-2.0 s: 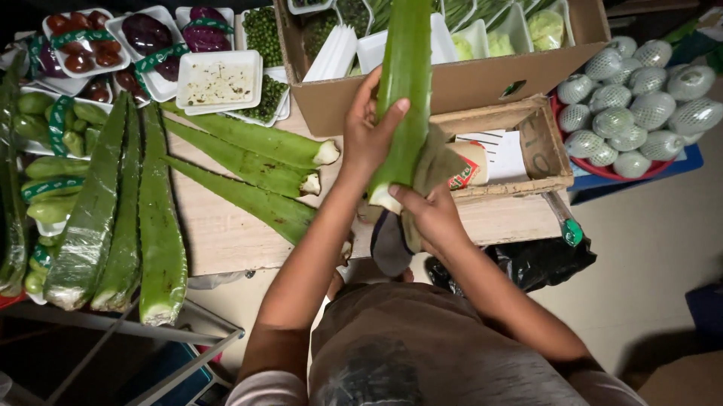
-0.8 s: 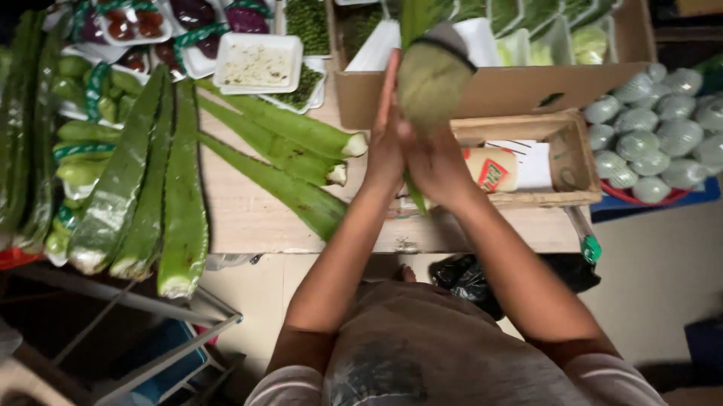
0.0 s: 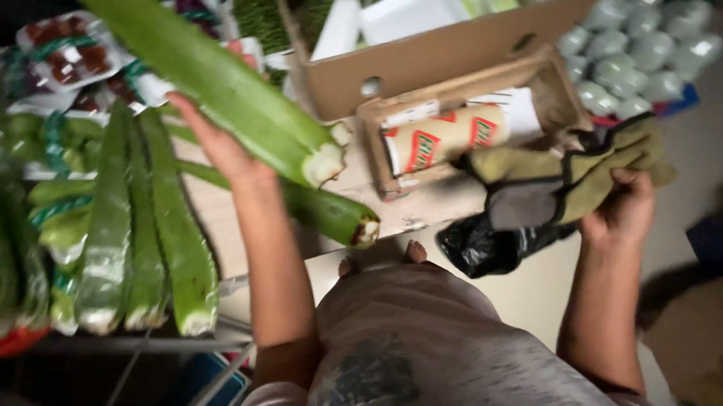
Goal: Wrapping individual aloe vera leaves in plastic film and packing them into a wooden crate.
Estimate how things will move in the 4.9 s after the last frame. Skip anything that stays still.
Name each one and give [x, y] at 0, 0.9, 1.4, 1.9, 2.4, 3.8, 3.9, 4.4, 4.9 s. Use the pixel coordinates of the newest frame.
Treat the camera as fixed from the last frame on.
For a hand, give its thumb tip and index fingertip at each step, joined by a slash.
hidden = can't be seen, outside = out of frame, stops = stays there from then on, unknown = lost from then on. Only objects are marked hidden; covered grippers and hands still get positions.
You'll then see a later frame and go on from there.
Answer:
aloe leaf with white base: [215, 81] [116, 153] [117, 176] [115, 195] [252, 133] hidden hidden [434, 100] hidden
aloe leaf with brown-stained base: [303, 203] [303, 203] [279, 205] [261, 199] [258, 128] [408, 87] [413, 86] [436, 75] [486, 91]
olive-green cloth: [565, 175] [510, 183] [506, 182] [506, 182] [506, 182] [506, 182] [506, 182] [527, 180] [533, 28]
left hand: [178, 97]/[207, 46] [89, 182]/[125, 133] [97, 203]/[140, 175] [96, 219]/[119, 196] [230, 162]/[244, 152] [407, 127]/[394, 103] [411, 128]/[396, 104] [422, 119]/[438, 74] [470, 110]/[437, 85]
right hand: [615, 174]/[621, 138] [486, 198]/[526, 190] [344, 215]/[348, 188] [353, 218]/[356, 200] [332, 166]/[331, 141] [545, 161]/[579, 143] [521, 186]/[566, 167] [553, 184]/[553, 176] [521, 11]/outside

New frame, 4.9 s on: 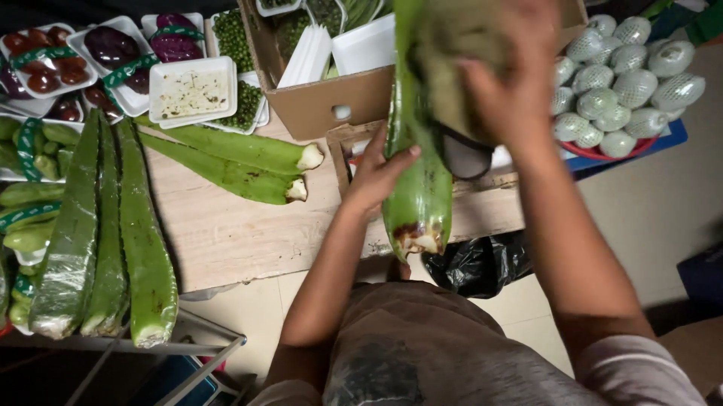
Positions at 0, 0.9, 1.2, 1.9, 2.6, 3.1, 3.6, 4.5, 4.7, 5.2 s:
aloe leaf with white base: hidden hidden hidden hidden [395, 106] [480, 119] [482, 124] [548, 142] [553, 154] [565, 210]
aloe leaf with brown-stained base: [412, 141] [360, 104] [356, 106] [415, 116] [533, 123] hidden hidden [575, 138] [591, 157] [577, 170]
olive-green cloth: [458, 85] [461, 272] [539, 223] [549, 211] stops
left hand: [418, 149]/[396, 117] [359, 95]/[325, 91] [349, 92]/[314, 89] [401, 105]/[362, 92] [398, 107]/[373, 99] [471, 130]/[460, 100] [482, 149]/[456, 115] [461, 247]/[415, 186] [489, 225]/[452, 174] [494, 259]/[500, 212]
right hand: [466, 58]/[494, 15] [451, 275]/[425, 252] [550, 212]/[545, 208] [518, 236]/[512, 238] [483, 157]/[485, 134] [505, 126]/[477, 129] [470, 162]/[480, 134] [504, 162]/[511, 135] [517, 175]/[515, 145] [507, 188]/[508, 162]

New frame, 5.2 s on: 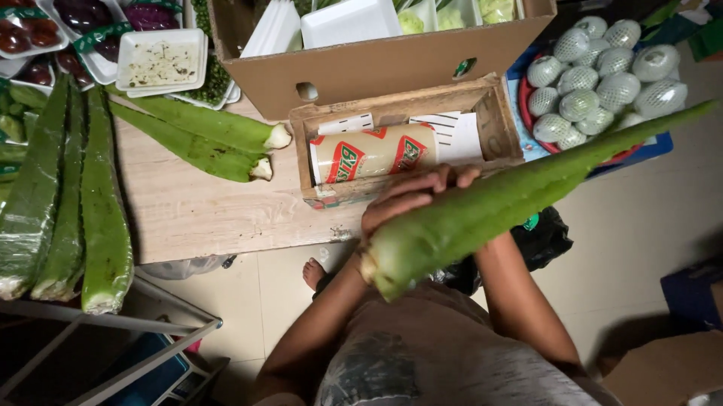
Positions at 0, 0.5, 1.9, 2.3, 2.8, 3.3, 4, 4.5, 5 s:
aloe leaf with white base: [503, 201] [460, 171] [487, 222] [496, 199] [496, 172] [500, 143] [500, 133] [491, 126] [476, 126]
aloe leaf with brown-stained base: [475, 144] [460, 152] [461, 235] [470, 213] [464, 169] [470, 142] [470, 141] [463, 133] [450, 136]
roll of plastic film: [373, 155] [373, 155] [373, 155] [373, 155] [373, 155] [381, 182] [424, 182] [427, 175] [426, 170]
left hand: [423, 244]/[435, 198] [405, 194]/[396, 198] [451, 197]/[448, 192] [440, 205]/[437, 185] [397, 144]/[393, 138] [420, 141]/[406, 140] [388, 143]/[402, 140] [413, 163]/[416, 154] [418, 133]/[416, 133]
right hand: [456, 178]/[458, 151] [435, 196]/[429, 189] [485, 222]/[470, 197] [496, 210]/[484, 183] [480, 173]/[524, 152] [486, 145]/[523, 123] [486, 141]/[502, 116] [497, 132]/[499, 119] [462, 135]/[461, 120]

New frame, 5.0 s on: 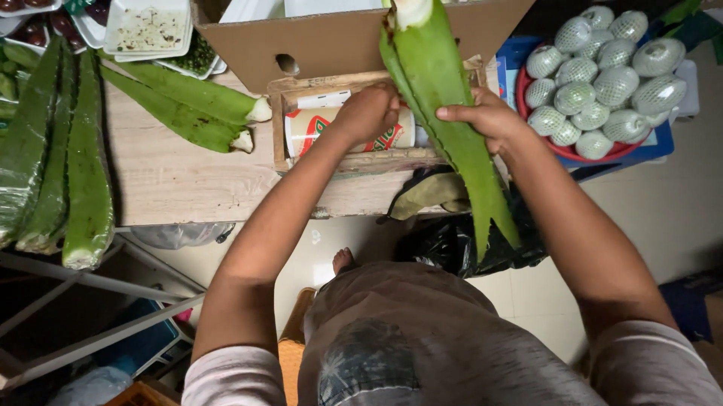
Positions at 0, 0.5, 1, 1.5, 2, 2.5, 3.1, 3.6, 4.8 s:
aloe leaf with white base: [450, 107] [421, 101] [426, 92] [441, 80] [439, 72] [496, 46] [501, 37] [483, 45] [454, 139]
aloe leaf with brown-stained base: [424, 116] [393, 106] [397, 94] [414, 82] [411, 75] [466, 54] [459, 51] [435, 59] hidden
left hand: [395, 112]/[393, 113] [377, 102]/[378, 102] [348, 147]/[345, 138] [342, 116]/[337, 117] [299, 128]/[292, 135] [278, 46]/[278, 52] [374, 42]/[364, 52] [407, 43]/[390, 77] [396, 130]/[397, 134]
right hand: [434, 114]/[437, 101] [407, 113]/[402, 104] [413, 98]/[409, 93] [428, 79]/[423, 79] [429, 83]/[423, 81] [488, 47]/[471, 46] [492, 52]/[461, 29] [471, 70]/[454, 39] [412, 134]/[401, 122]

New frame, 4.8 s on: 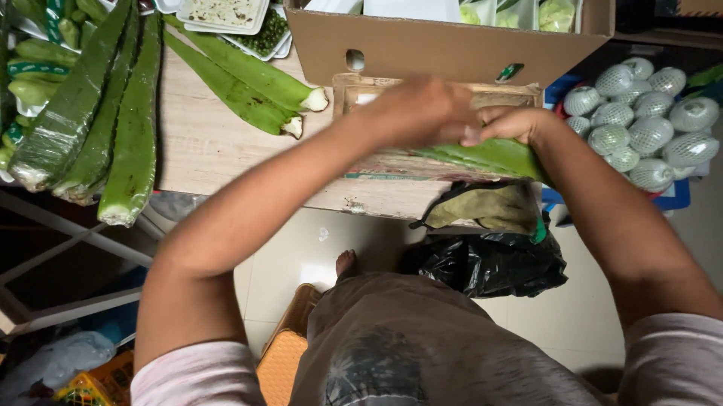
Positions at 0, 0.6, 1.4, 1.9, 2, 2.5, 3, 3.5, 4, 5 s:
aloe leaf with white base: [503, 156] [482, 140] [474, 138] [448, 123] [448, 122] [452, 123] [584, 132] [527, 122] [444, 126] [429, 92]
aloe leaf with brown-stained base: hidden [453, 152] [443, 140] [435, 131] [439, 130] [461, 109] [470, 109] [442, 104] [447, 111] [451, 86]
left hand: [474, 136]/[472, 140] [400, 168]/[414, 149] [382, 92]/[392, 104] [357, 82]/[385, 74] [354, 84]/[380, 67] [360, 92]/[385, 109] [369, 71]/[400, 85] [339, 70]/[371, 53] [336, 50]/[367, 42] [360, 86]/[352, 69]
right hand: [465, 145]/[450, 133] [463, 137]/[462, 127] [462, 135]/[465, 117] [447, 157]/[457, 123] [452, 171]/[458, 126] [478, 150]/[478, 98] [476, 139]/[469, 92] [489, 127]/[443, 133] [482, 103]/[444, 121] [471, 111]/[465, 101]

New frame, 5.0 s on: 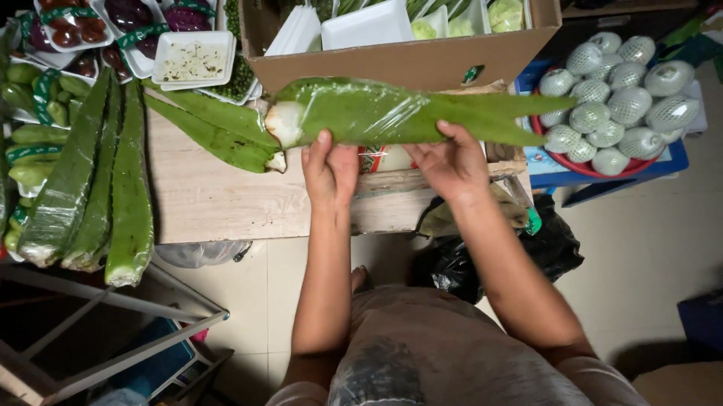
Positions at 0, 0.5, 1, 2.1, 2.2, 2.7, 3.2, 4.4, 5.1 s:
aloe leaf with white base: [395, 116] [408, 120] [418, 119] [489, 86] [488, 88] [376, 149] [354, 124] [479, 93] [334, 160]
aloe leaf with brown-stained base: [414, 108] [414, 96] [418, 96] [394, 117] [383, 119] [377, 128] hidden [358, 124] [334, 146]
left hand: [329, 123]/[318, 110] [327, 143]/[316, 116] [341, 144]/[336, 120] [267, 131]/[306, 100] [257, 134]/[293, 100] [221, 163]/[283, 116] [284, 151]/[260, 147] [255, 143]/[277, 129] [234, 151]/[258, 150]
right hand: [441, 126]/[433, 116] [512, 97]/[456, 96] [507, 84]/[462, 88] [476, 99]/[435, 100] [476, 100]/[431, 104] [436, 111]/[423, 125] [428, 104]/[428, 126] [427, 117]/[424, 116] [422, 110]/[404, 134]

